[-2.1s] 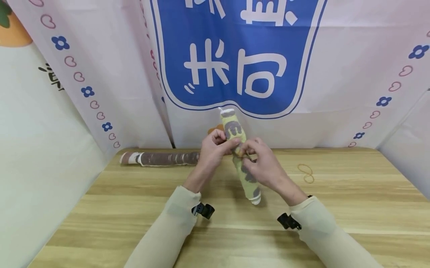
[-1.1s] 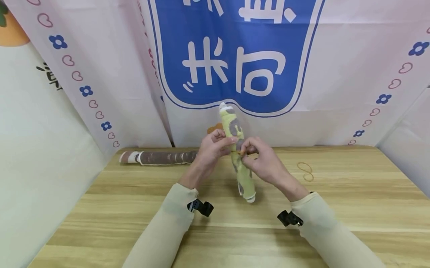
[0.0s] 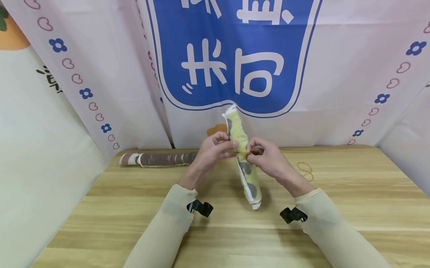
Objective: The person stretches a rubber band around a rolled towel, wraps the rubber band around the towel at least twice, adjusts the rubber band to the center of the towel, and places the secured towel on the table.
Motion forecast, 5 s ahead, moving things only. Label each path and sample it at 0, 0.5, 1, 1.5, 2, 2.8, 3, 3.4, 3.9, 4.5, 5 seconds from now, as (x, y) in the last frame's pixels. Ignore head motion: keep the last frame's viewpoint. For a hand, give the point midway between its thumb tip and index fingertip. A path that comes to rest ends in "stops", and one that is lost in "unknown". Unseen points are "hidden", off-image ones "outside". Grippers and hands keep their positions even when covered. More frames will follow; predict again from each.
yellow and grey rolled towel: (243, 157) (240, 159) (238, 156) (237, 153) (239, 151) (268, 139) (274, 139) (283, 138) (299, 141) (307, 145) (312, 148)
tan rubber band: (243, 154) (240, 156) (239, 154) (238, 151) (240, 150) (267, 139) (271, 138) (280, 137) (297, 139) (306, 144) (311, 147)
left hand: (227, 141) (224, 143) (222, 141) (220, 138) (222, 137) (207, 138) (203, 137) (194, 140) (186, 145) (179, 151) (186, 158)
right hand: (241, 157) (233, 161) (234, 160) (232, 151) (234, 151) (259, 139) (264, 139) (274, 139) (288, 141) (299, 145) (305, 147)

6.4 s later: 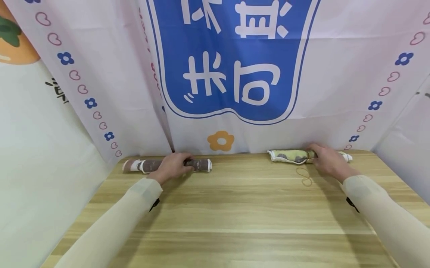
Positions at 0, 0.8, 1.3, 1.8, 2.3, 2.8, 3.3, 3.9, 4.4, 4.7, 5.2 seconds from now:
brown and white rolled towel: (167, 165) (171, 164) (175, 166) (184, 165) (191, 168) (207, 169) (216, 176) (215, 183) (214, 183) (210, 181) (202, 176)
tan rubber band: (304, 176) (304, 177) (305, 177) (305, 175) (295, 172) (283, 170) (268, 166) (264, 170) (261, 173) (255, 172) (238, 158)
left hand: (189, 164) (190, 160) (193, 162) (200, 158) (209, 156) (224, 160) (235, 169) (240, 175) (241, 169) (237, 167) (224, 154)
right hand: (304, 153) (301, 171) (301, 168) (298, 164) (291, 156) (273, 149) (261, 150) (254, 156) (246, 163) (243, 164) (243, 165)

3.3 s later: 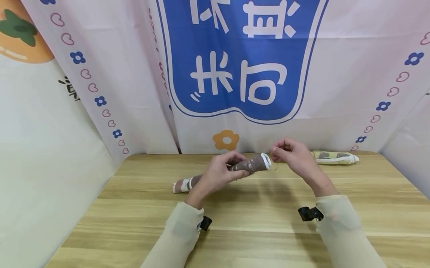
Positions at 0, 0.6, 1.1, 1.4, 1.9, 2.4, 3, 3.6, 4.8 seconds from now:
brown and white rolled towel: (222, 173) (221, 181) (220, 180) (216, 178) (208, 174) (215, 171) (212, 170) (208, 173) (204, 175)
tan rubber band: (274, 165) (270, 169) (267, 171) (262, 170) (245, 156) (248, 157) (239, 163) (238, 162) (233, 157)
left hand: (241, 168) (245, 173) (246, 167) (242, 166) (229, 152) (233, 153) (228, 148) (226, 150) (220, 147)
right hand: (266, 149) (260, 155) (252, 162) (249, 163) (248, 163) (252, 163) (239, 175) (230, 162) (230, 160)

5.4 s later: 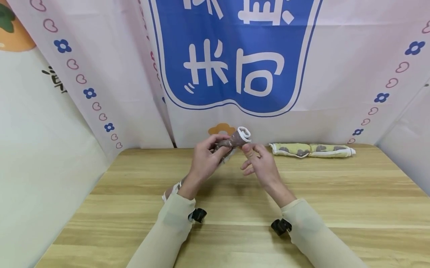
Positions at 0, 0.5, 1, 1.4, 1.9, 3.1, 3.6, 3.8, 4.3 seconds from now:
tan rubber band: (238, 147) (240, 150) (243, 151) (247, 156) (249, 161) (248, 162) (244, 157) (245, 156) (239, 152)
left hand: (224, 142) (225, 145) (229, 152) (235, 158) (242, 161) (230, 156) (229, 153) (229, 152) (226, 148)
right hand: (237, 146) (240, 144) (238, 145) (237, 153) (239, 164) (241, 154) (241, 156) stops

